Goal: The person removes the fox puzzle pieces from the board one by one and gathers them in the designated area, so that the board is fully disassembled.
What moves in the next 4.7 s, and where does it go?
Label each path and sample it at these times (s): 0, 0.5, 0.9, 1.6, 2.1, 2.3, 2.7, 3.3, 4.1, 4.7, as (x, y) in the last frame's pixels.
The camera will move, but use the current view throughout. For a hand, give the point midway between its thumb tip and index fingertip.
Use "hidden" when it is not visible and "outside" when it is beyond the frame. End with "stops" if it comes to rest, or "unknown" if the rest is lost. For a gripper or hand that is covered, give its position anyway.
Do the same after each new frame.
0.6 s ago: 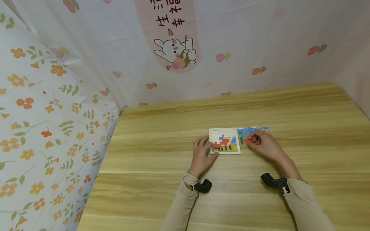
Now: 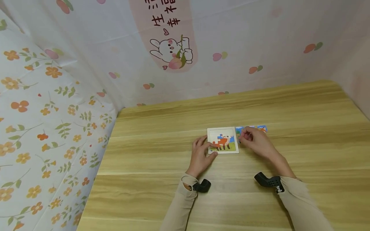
orange fox-body puzzle piece: (223, 141) (223, 141) (223, 140) (223, 140) (222, 140) (222, 139) (222, 140) (238, 131) (262, 133) (257, 142)
right hand: (244, 139) (226, 141) (226, 141) (227, 141) (226, 141) (226, 140) (227, 140) (245, 130) (269, 132) (265, 141)

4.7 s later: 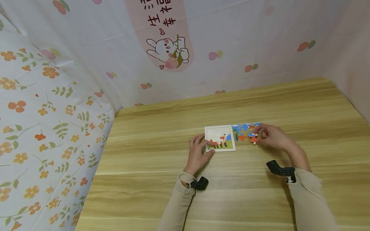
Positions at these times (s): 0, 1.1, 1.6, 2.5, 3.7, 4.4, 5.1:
left hand: (217, 149) (217, 149) (217, 149) (218, 149) (217, 148) (214, 145) (212, 143)
right hand: (261, 139) (257, 138) (257, 138) (259, 136) (232, 139) stops

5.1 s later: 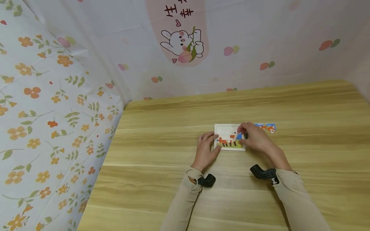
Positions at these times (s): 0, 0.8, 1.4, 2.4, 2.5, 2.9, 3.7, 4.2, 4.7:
blue and white fox-chest puzzle piece: (236, 136) (234, 136) (254, 127) (276, 136) stops
right hand: (242, 138) (241, 139) (260, 130) (284, 137) (284, 137) (283, 137) (282, 136) (283, 131) (244, 137)

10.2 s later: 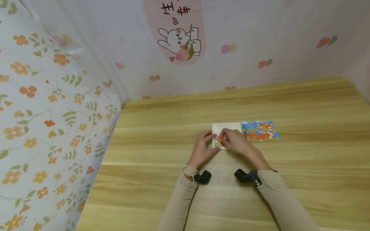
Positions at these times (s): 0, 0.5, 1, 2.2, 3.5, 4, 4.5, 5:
green puzzle piece with orange tab: (219, 141) (220, 141) (221, 140) (250, 145) hidden hidden hidden hidden
right hand: (224, 140) (225, 141) (228, 138) (257, 144) (235, 144) stops

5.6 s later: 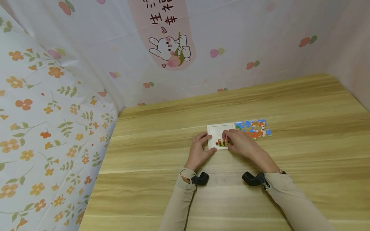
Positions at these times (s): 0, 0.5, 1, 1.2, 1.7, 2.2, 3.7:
striped fox-legs puzzle piece: (223, 142) (223, 140) (231, 133) (241, 129) (253, 136) (258, 143) (255, 144)
right hand: (231, 142) (231, 141) (241, 134) (249, 131) (263, 137) (268, 143) (265, 144)

